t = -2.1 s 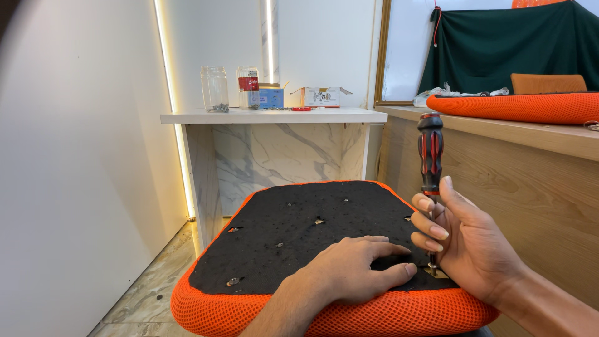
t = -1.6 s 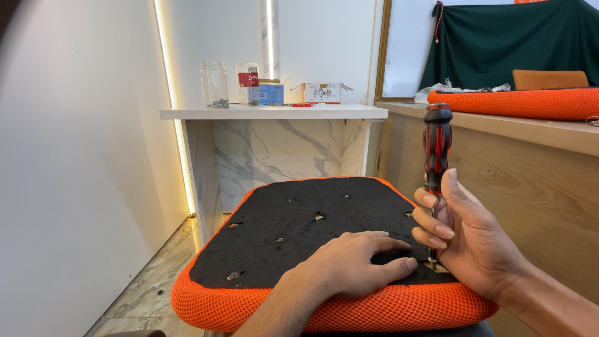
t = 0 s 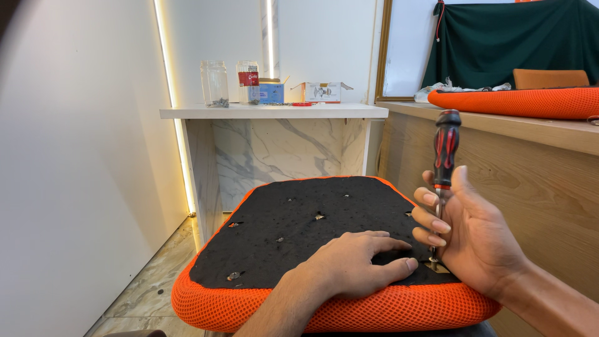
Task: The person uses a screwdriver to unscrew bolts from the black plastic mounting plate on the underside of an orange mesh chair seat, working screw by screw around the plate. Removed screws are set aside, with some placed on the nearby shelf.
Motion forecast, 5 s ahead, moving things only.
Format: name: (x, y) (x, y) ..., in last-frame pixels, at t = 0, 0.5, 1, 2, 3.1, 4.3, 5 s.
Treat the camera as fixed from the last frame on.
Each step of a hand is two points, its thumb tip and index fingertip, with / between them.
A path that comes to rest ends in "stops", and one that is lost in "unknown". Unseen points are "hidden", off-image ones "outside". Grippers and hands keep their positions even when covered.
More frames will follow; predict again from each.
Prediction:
right hand: (464, 165)/(427, 181) (450, 170)/(428, 186) (460, 171)/(427, 185) (461, 172)/(427, 185) (466, 165)/(421, 179) (459, 163)/(423, 178) (459, 166)/(428, 179)

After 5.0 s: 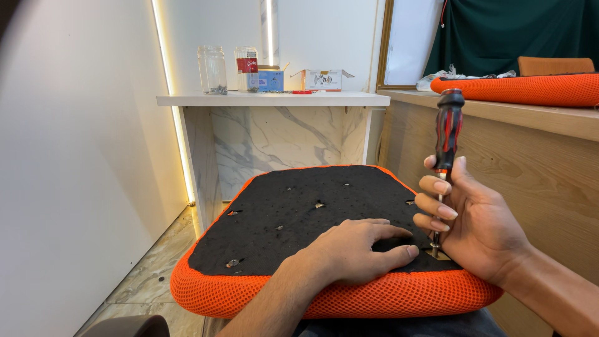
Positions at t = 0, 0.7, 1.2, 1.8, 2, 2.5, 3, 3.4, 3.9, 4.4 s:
red and black screwdriver: (445, 159) (450, 157) (448, 155) (451, 156) (453, 153) (447, 152) (430, 153) (455, 146) (453, 146) (450, 148)
left hand: (414, 256)/(408, 239) (415, 255)/(409, 239) (422, 257)/(418, 239) (450, 257)/(430, 249) (448, 257)/(428, 251) (450, 257)/(425, 252) (452, 249)/(435, 247) (449, 246)/(438, 238) (451, 246)/(435, 240) (448, 247)/(432, 241)
right hand: (464, 154)/(432, 167) (469, 148)/(437, 164) (467, 153)/(433, 166) (468, 145)/(438, 160) (475, 148)/(429, 161) (468, 140)/(417, 146) (448, 109)/(418, 126) (471, 89)/(431, 118) (489, 100)/(436, 105) (476, 117)/(432, 147)

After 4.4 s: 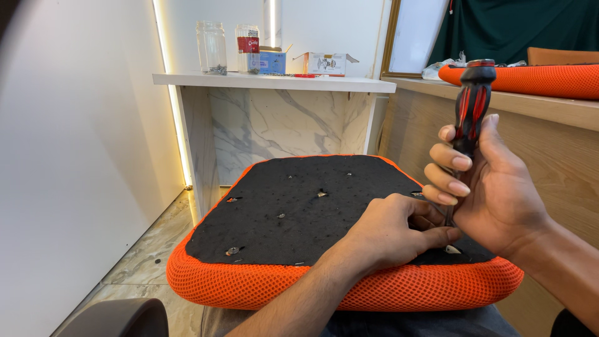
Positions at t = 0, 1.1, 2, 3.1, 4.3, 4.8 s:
left hand: (457, 241)/(438, 235) (455, 243)/(436, 237) (453, 253)/(433, 239) stops
right hand: (496, 106)/(447, 137) (496, 130)/(456, 149) (491, 134)/(455, 148) (483, 135)/(451, 146) (495, 133)/(448, 149) (480, 140)/(446, 142)

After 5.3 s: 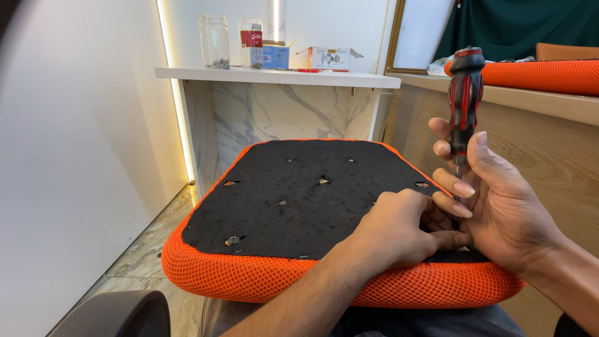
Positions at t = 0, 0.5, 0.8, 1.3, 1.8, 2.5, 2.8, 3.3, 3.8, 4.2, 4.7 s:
red and black screwdriver: (461, 134) (483, 131) (483, 133) (502, 134) (499, 132) (502, 133) (499, 133) (500, 131) (500, 135) (485, 134) (487, 133)
left hand: (467, 247)/(445, 234) (481, 240)/(453, 233) (479, 237)/(456, 230) (481, 237)/(461, 228) (483, 234)/(463, 230) (480, 236)/(460, 233) (480, 236)/(462, 235) (482, 236)/(462, 233) (481, 244)/(459, 233) (478, 245)/(454, 241) (473, 247)/(452, 241)
right hand: (483, 133)/(437, 132) (506, 121)/(458, 128) (506, 126)/(470, 117) (531, 119)/(478, 131) (539, 117)/(482, 141) (522, 120)/(488, 138) (526, 124)/(485, 136) (525, 122)/(484, 136) (529, 115)/(490, 135) (513, 122)/(478, 136) (512, 128)/(477, 140)

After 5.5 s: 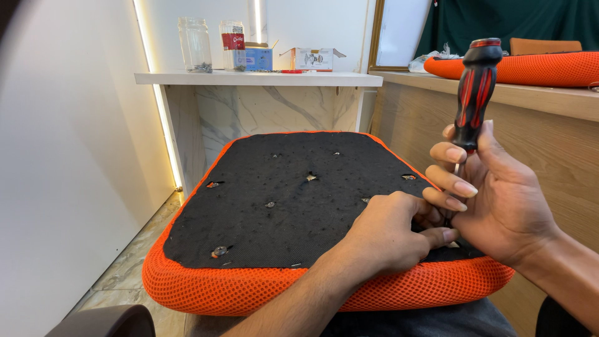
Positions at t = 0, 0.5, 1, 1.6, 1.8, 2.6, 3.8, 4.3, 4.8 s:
red and black screwdriver: (468, 126) (536, 248) (536, 190) (461, 159) (467, 151) (448, 168) (436, 169) (443, 168) (461, 167)
orange mesh chair seat with black underside: (315, 216) (314, 215) (315, 214) (316, 214) (315, 215) (315, 215) (316, 217) (323, 216) (353, 214)
left hand: (454, 238)/(439, 235) (449, 233)/(436, 227) (446, 225)/(437, 193) (452, 224)/(436, 229) (445, 234)/(445, 226) (421, 224)/(421, 217) (310, 186)/(293, 167) (251, 180)/(213, 186) (282, 182)/(247, 182)
right hand: (492, 124)/(457, 139) (526, 124)/(450, 148) (487, 162)/(459, 163) (478, 141)/(439, 161) (497, 131)/(451, 150) (452, 150)/(441, 162) (438, 153)/(424, 164) (446, 151)/(432, 165) (463, 152)/(448, 165)

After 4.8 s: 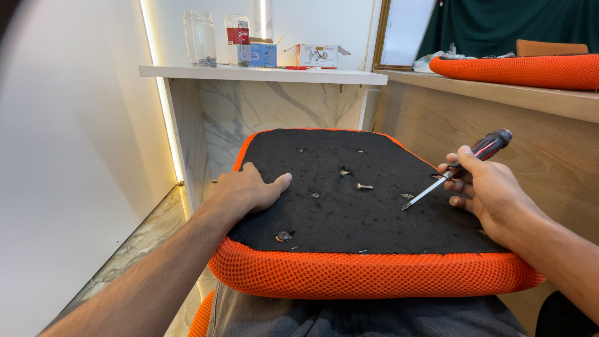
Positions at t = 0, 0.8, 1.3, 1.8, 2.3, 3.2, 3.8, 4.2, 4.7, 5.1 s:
red and black screwdriver: (463, 165) (460, 156) (381, 146) (325, 137) (326, 139) (323, 138) (297, 135) (296, 139) (303, 153) (300, 152)
orange mesh chair seat with black underside: (356, 210) (360, 213) (363, 214) (365, 214) (368, 214) (364, 209) (362, 193) (359, 195) (359, 222) (365, 227)
left hand: (286, 176)/(249, 176) (328, 219)/(294, 186) (296, 234)/(294, 215) (292, 238)/(295, 226) (292, 244)/(297, 233) (294, 244)/(292, 234) (288, 235)/(283, 229) (287, 241)/(287, 236) (283, 255)/(291, 244) (285, 249)/(294, 238)
right hand: (465, 150)/(450, 162) (463, 143)/(448, 143) (378, 137)/(363, 134) (321, 129)/(306, 121) (329, 133)/(307, 121) (326, 131)/(304, 129) (305, 116)/(276, 131) (316, 105)/(279, 133) (329, 87)/(290, 124) (326, 71)/(286, 122)

